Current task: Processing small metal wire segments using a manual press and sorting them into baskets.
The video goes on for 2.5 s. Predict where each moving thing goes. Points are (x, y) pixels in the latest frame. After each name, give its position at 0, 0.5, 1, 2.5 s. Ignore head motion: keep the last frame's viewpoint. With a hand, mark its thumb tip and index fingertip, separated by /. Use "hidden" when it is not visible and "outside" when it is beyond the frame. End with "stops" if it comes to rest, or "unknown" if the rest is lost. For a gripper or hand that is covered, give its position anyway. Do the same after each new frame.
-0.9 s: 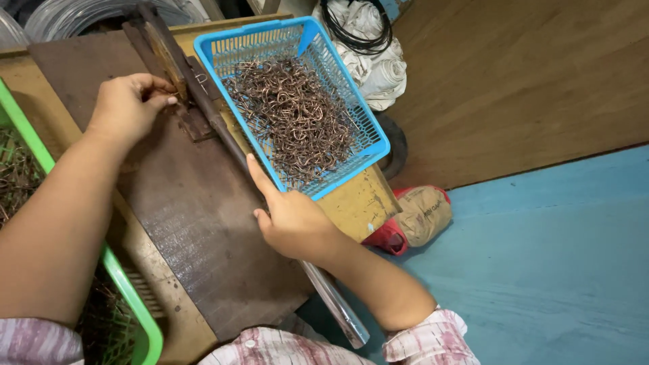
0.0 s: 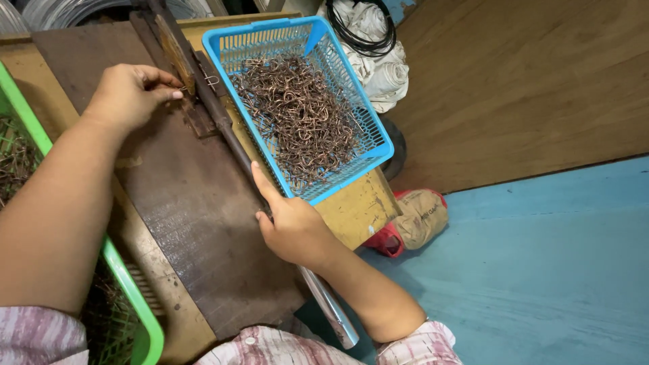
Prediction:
left hand: (182, 93)/(179, 86) (183, 92)/(181, 86) (173, 94)/(162, 73) (314, 175)/(312, 145)
right hand: (260, 215)/(254, 162) (259, 213)/(254, 162) (259, 212)/(255, 162) (264, 209)/(276, 216)

